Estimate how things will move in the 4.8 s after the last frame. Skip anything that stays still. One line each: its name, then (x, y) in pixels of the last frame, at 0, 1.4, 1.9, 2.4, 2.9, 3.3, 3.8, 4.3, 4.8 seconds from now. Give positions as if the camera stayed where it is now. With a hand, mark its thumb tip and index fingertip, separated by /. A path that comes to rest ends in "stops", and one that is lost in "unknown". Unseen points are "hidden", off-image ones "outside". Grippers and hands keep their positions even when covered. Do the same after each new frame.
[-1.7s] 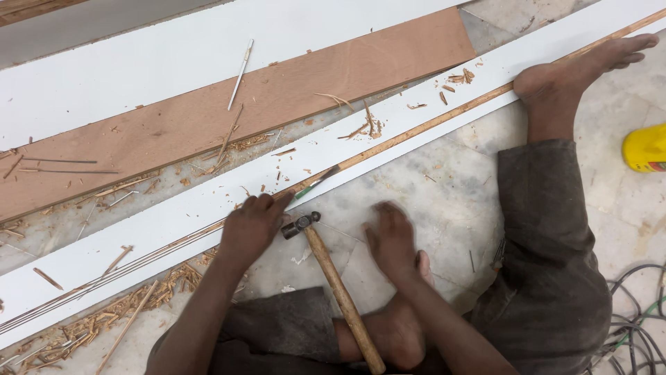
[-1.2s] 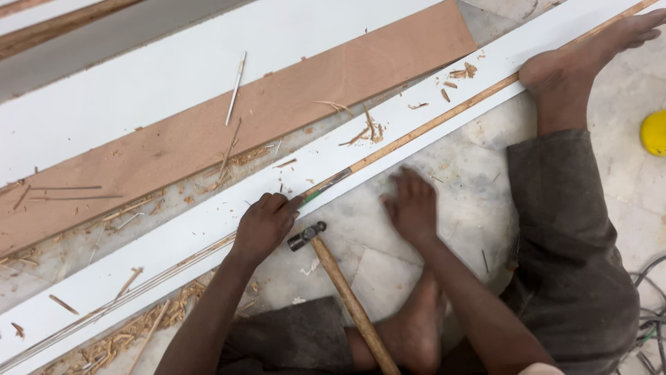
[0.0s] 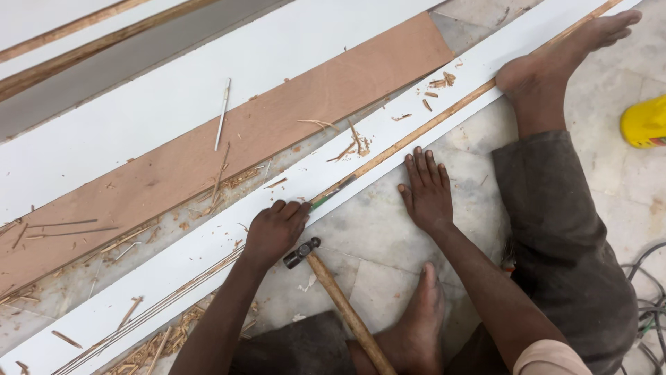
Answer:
green-handled chisel: (322, 201) (329, 195) (317, 200) (275, 232) (303, 212) (321, 201) (333, 193) (310, 208) (367, 169)
left hand: (303, 222)/(306, 207) (309, 216)/(313, 202) (298, 219)/(304, 206) (257, 254)/(259, 237) (285, 232)/(287, 219) (303, 223)/(304, 211) (319, 210)/(318, 200) (295, 226)/(294, 214) (348, 185)/(353, 173)
right hand: (400, 187)/(409, 157) (398, 186)/(406, 156) (401, 185)/(406, 158) (403, 186)/(408, 158) (403, 188)/(408, 160) (403, 189)/(407, 160) (408, 187)/(412, 160) (413, 184)/(425, 161) (414, 186)/(426, 164)

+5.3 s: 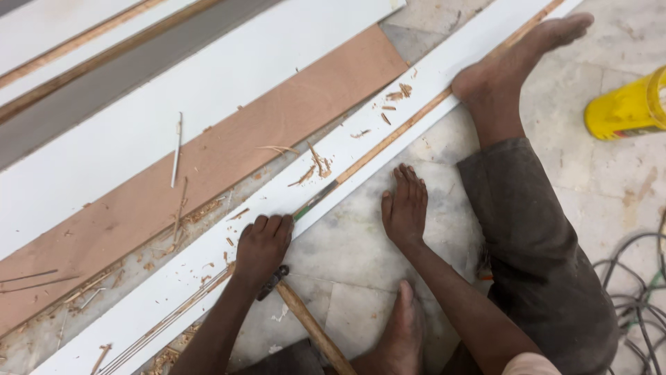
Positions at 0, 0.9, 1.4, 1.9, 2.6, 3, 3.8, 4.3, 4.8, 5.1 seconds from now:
green-handled chisel: (302, 211) (359, 160) (402, 128) (285, 236) (301, 220) (322, 209) (375, 166) (374, 162) (378, 157) (410, 127)
left hand: (289, 236)/(287, 222) (341, 180)/(345, 167) (387, 147)/(389, 136) (264, 256)/(270, 237) (280, 245)/(287, 229) (301, 226)/(306, 213) (357, 185)/(357, 178) (365, 179)/(361, 172) (363, 176)/(366, 166) (393, 148)/(395, 143)
right hand: (388, 195)/(398, 172) (386, 195)/(396, 170) (389, 197)/(398, 172) (384, 197)/(396, 174) (383, 198)/(391, 174) (384, 198)/(393, 174) (384, 201)/(392, 176) (380, 202)/(389, 176) (379, 201)/(386, 174) (376, 204)/(384, 179)

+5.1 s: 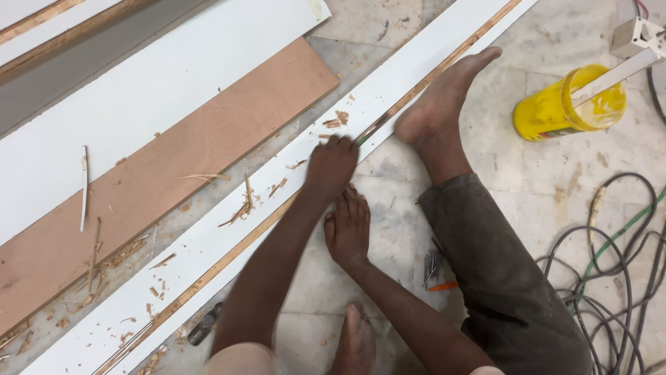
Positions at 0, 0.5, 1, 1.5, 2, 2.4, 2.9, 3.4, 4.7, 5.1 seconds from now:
green-handled chisel: (363, 138) (384, 119) (374, 126) (385, 115) (386, 117) (404, 105) (384, 127) (375, 120) (359, 133) (363, 131)
left hand: (347, 159)/(348, 153) (372, 136)/(373, 123) (351, 161)/(365, 131) (369, 146)/(375, 119) (367, 151)/(374, 122) (383, 134)/(392, 109) (367, 149)/(374, 123) (351, 153)/(361, 126) (332, 162)/(347, 133) (333, 158)/(348, 132)
right hand: (332, 217)/(339, 191) (321, 217)/(340, 187) (328, 211)/(338, 186) (321, 218)/(330, 192) (306, 217)/(303, 198) (303, 213)/(302, 195) (305, 215)/(300, 202) (296, 216)/(293, 204) (292, 220)/(289, 195) (290, 219)/(290, 200)

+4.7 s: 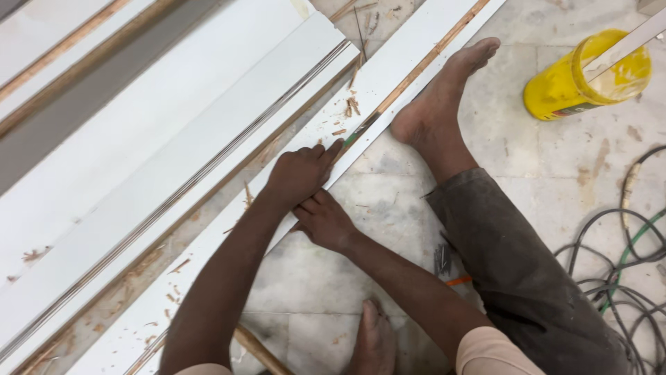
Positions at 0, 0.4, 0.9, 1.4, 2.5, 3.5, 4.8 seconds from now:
green-handled chisel: (352, 139) (355, 136) (356, 135) (360, 129) (244, 244) (267, 237) (297, 217)
left hand: (328, 170)/(340, 140) (327, 166)/(340, 139) (333, 160)/(344, 132) (336, 157)/(349, 133) (212, 275)/(228, 246) (247, 264)/(257, 237) (276, 253)/(283, 228)
right hand: (295, 229)/(289, 206) (293, 229)/(291, 210) (295, 230)/(291, 207) (292, 223)/(294, 209) (316, 254)/(313, 233) (308, 259)/(305, 226) (318, 249)/(312, 226)

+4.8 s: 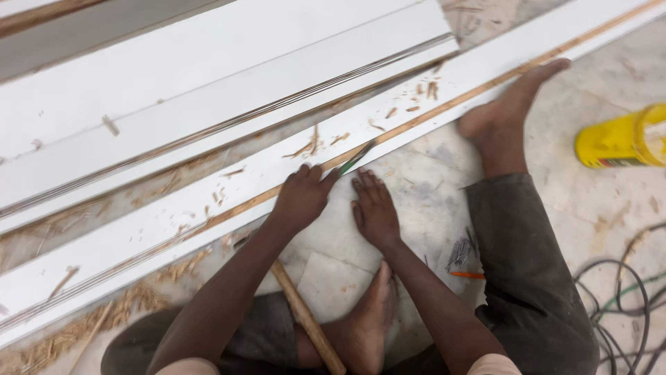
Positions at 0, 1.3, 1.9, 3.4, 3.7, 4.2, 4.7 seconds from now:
green-handled chisel: (350, 164) (410, 112) (409, 118) (351, 144) (362, 141) (310, 168) (325, 159)
left hand: (321, 191)/(335, 169) (348, 223)/(341, 194) (349, 223)/(336, 191) stops
right hand: (355, 202)/(356, 180) (432, 102)/(425, 98) (417, 115)/(413, 109) (375, 139)/(363, 136) (382, 139)/(373, 135) (336, 156)/(322, 157) (344, 151)/(331, 150)

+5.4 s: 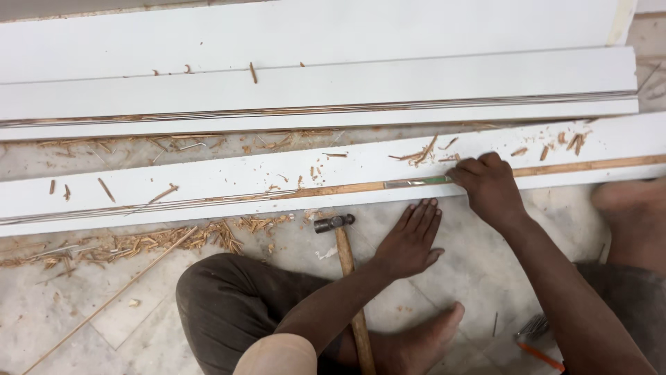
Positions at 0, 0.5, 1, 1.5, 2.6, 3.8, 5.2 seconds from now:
green-handled chisel: (435, 180) (398, 181) (420, 183) (379, 188) (374, 188) (348, 191) (384, 185)
left hand: (443, 251)/(436, 211) (443, 249)/(434, 210) (442, 252)/(434, 212) (441, 255)/(432, 223) (448, 245)/(443, 215) (443, 242)/(442, 207) (425, 241)/(424, 239)
right hand: (460, 178)/(444, 170) (432, 181)/(416, 174) (446, 188)/(431, 176) (406, 194)/(396, 187) (415, 200)/(402, 186) (375, 200)/(367, 190) (410, 192)/(399, 181)

